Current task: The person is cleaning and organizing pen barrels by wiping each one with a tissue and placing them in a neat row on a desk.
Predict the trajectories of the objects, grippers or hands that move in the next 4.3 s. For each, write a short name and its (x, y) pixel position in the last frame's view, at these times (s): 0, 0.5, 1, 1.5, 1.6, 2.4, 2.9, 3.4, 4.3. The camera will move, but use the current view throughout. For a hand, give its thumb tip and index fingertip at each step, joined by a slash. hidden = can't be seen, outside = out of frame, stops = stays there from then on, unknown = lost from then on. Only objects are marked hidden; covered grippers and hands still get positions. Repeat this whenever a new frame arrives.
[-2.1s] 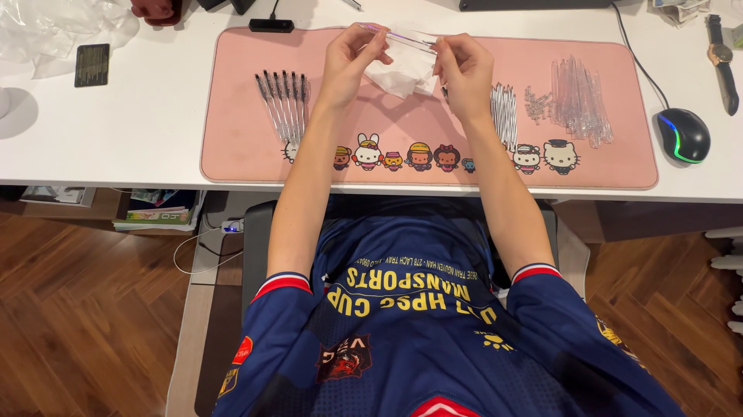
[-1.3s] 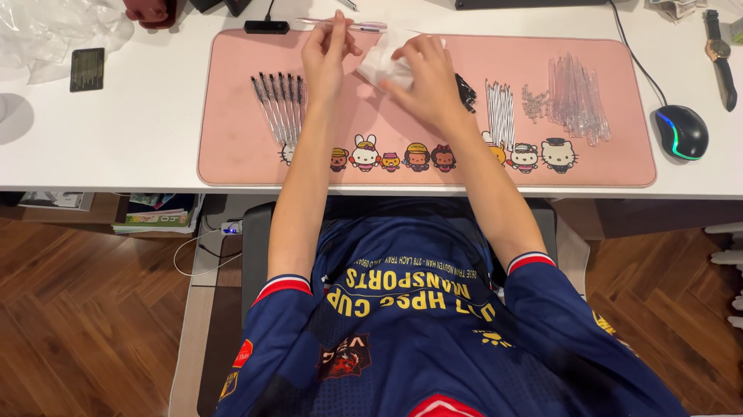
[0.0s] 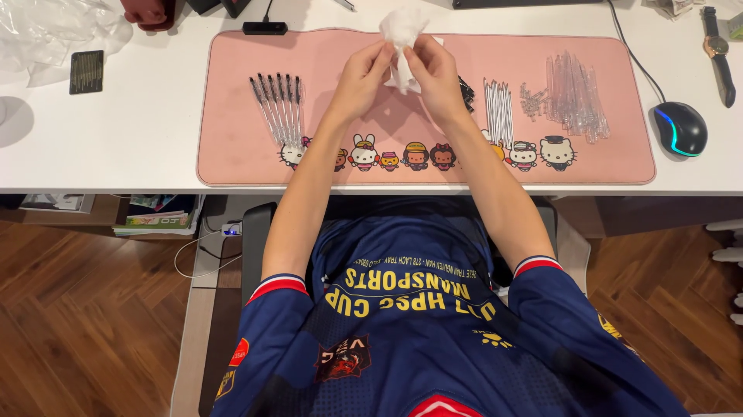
clear pen barrel with purple grip: (396, 49) (428, 36) (428, 33) (436, 36) (436, 35) (438, 39) (433, 40) (429, 43) (416, 29)
crumpled white tissue: (403, 37) (423, 37) (413, 42) (426, 38) (426, 37) (432, 35) (425, 35) (445, 27) (404, 46)
left hand: (390, 45)/(390, 70) (402, 57)/(406, 74) (406, 60)/(404, 88) (408, 59)/(409, 76) (408, 60)/(410, 74) (404, 66)/(392, 70) (401, 58)/(410, 71) (401, 55)/(406, 60) (404, 63)/(396, 71)
right hand: (405, 48)/(396, 44) (433, 32)/(428, 31) (419, 38)/(418, 52) (438, 26)/(445, 52) (439, 26)/(444, 52) (450, 24)/(449, 49) (441, 27)/(445, 53) (459, 24)/(453, 44) (408, 50)/(404, 50)

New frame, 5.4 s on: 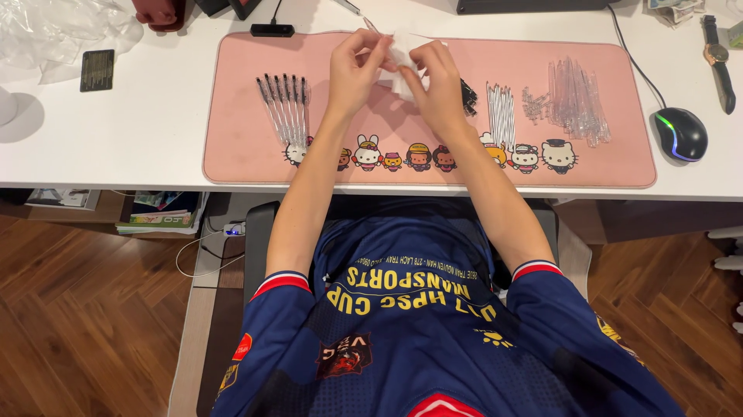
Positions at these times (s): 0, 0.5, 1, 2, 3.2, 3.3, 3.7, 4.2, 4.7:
clear pen barrel with purple grip: (384, 41) (390, 41) (397, 45) (390, 42) (379, 39) (379, 39) (385, 40) (389, 56) (362, 33)
crumpled white tissue: (402, 60) (410, 67) (417, 60) (420, 55) (412, 61) (412, 61) (421, 59) (419, 56) (435, 33)
left hand: (388, 39)/(389, 48) (385, 37)/(394, 42) (386, 40)/(396, 44) (379, 35)/(387, 49) (374, 31)/(375, 45) (374, 31)/(372, 47) (384, 40)/(386, 42) (402, 59)/(400, 56) (373, 29)/(373, 39)
right hand: (403, 65)/(411, 67) (417, 52)/(424, 64) (419, 52)/(424, 58) (429, 44)/(426, 51) (423, 49)/(417, 54) (420, 51)/(418, 56) (428, 49)/(429, 57) (434, 46)/(435, 55) (446, 29)/(444, 29)

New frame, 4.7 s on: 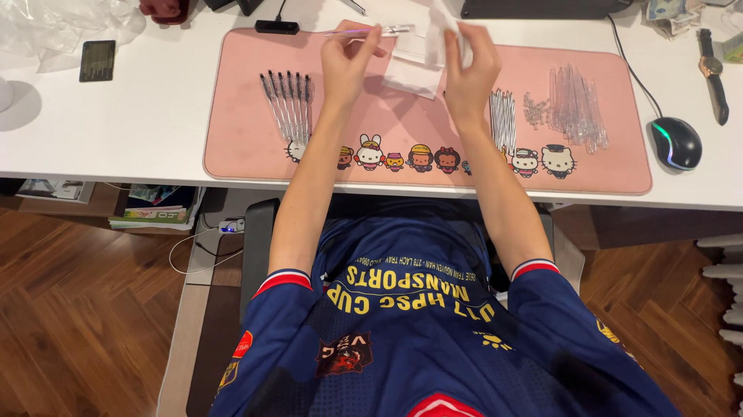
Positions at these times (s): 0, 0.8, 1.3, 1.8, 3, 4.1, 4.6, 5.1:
clear pen barrel with purple grip: (367, 31) (352, 29) (405, 43) (389, 34) (387, 59) (387, 60) (378, 52) (379, 44)
crumpled white tissue: (440, 34) (403, 59) (414, 63) stops
left hand: (378, 28)/(378, 38) (355, 22)/(363, 27) (402, 52)/(401, 54) (385, 37)/(385, 29) (378, 35)/(381, 43) (380, 37)/(385, 36) (369, 33)/(375, 46) (381, 43)/(382, 40)
right hand: (451, 30)/(449, 30) (391, 75)/(395, 44) (422, 26)/(409, 29) (421, 43)/(422, 53) (544, 128)/(543, 121) (550, 126)/(549, 124) (486, 49)/(505, 13) (461, 32)/(453, 29)

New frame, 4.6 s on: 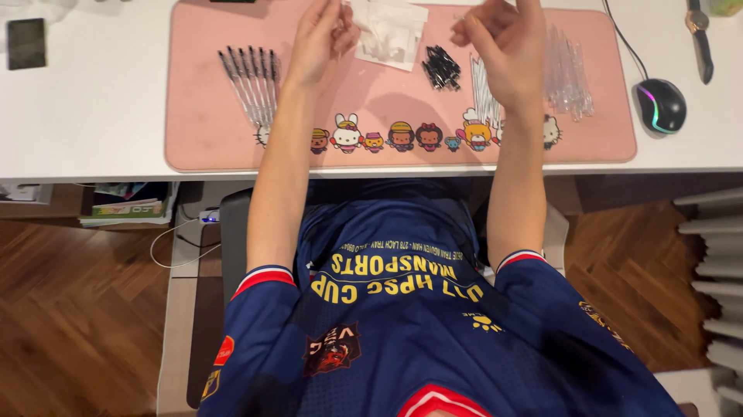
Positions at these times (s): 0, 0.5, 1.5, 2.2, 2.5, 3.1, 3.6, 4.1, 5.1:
clear pen barrel with purple grip: (351, 22) (351, 13) outside (359, 2) (363, 3) (367, 8) (370, 10) (373, 16) (421, 22)
left hand: (339, 0)/(346, 16) (352, 12)/(353, 9) outside outside/(366, 9) (354, 1)/(368, 16) (360, 6)/(374, 19) (364, 10)/(378, 4) (373, 18)/(384, 12) (390, 51)/(393, 49)
right hand: (468, 15)/outside outside outside/(427, 7) outside/(431, 5) outside/(427, 7) (424, 3)/(420, 13) (421, 8)/(410, 9) (417, 10)/(415, 9) outside/(461, 1)

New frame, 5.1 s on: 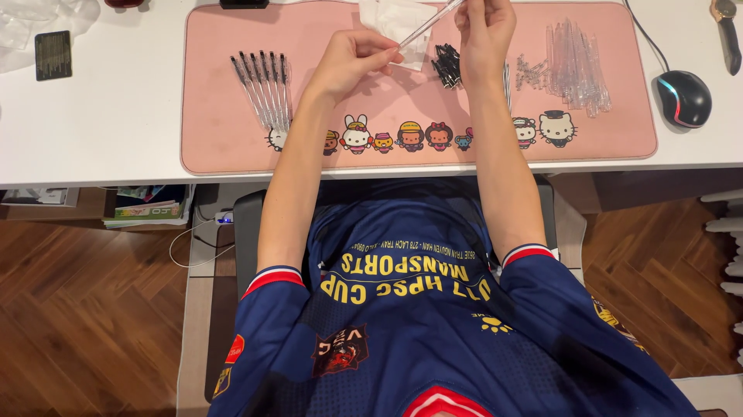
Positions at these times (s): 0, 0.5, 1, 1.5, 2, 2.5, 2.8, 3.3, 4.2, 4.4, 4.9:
clear pen barrel with purple grip: (427, 23) (413, 7) (396, 3) (383, 2) hidden hidden hidden hidden hidden hidden (367, 3)
crumpled white tissue: (402, 29) (402, 29) (402, 29) (402, 29) (390, 29) (403, 18) (403, 26) (401, 27) (398, 29) (400, 30) (381, 52)
left hand: (397, 53)/(399, 51) (373, 21)/(374, 16) (350, 2)/outside (350, 5)/outside (340, 0)/outside (360, 14)/(357, 7) (379, 25)/(377, 21) (393, 37)/(390, 45) (396, 49)/(400, 42) (397, 51)/(402, 38) (367, 3)/(384, 9)
right hand: outside outside/(457, 5) outside/(437, 4) (424, 16)/(426, 2) (411, 52)/(391, 32) outside (419, 7)/(407, 8) (403, 17)/(395, 6) (393, 21)/(386, 13) (398, 20)/(391, 10) (377, 43)/(363, 44)

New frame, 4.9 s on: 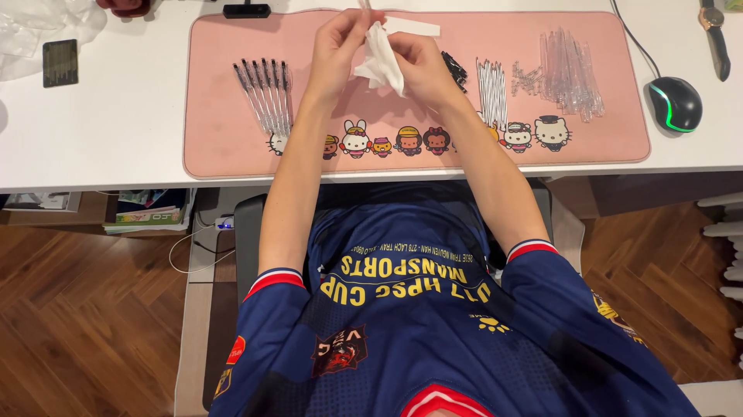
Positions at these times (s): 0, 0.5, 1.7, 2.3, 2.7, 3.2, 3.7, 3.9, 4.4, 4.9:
clear pen barrel with purple grip: (367, 14) (362, 19) (338, 17) (399, 32) (405, 28) (412, 23) stops
crumpled white tissue: (381, 60) (381, 62) (390, 51) (408, 23) (402, 25) (415, 17) (417, 18) (419, 18) (423, 19) (416, 20)
left hand: (367, 14)/(383, 19) (359, 12)/(368, 22) (328, 0)/(340, 8) (392, 41)/(394, 52) (394, 52)/(392, 76) (397, 51)/(404, 64) stops
right hand: (376, 51)/(363, 53) (377, 56)/(370, 69) (388, 44)/(378, 39) (417, 20)/(413, 18) (403, 27)/(403, 15) (420, 15)/(415, 11) (423, 14)/(423, 7) (427, 12)/(425, 10) (431, 11)/(430, 9) (425, 14)/(421, 3)

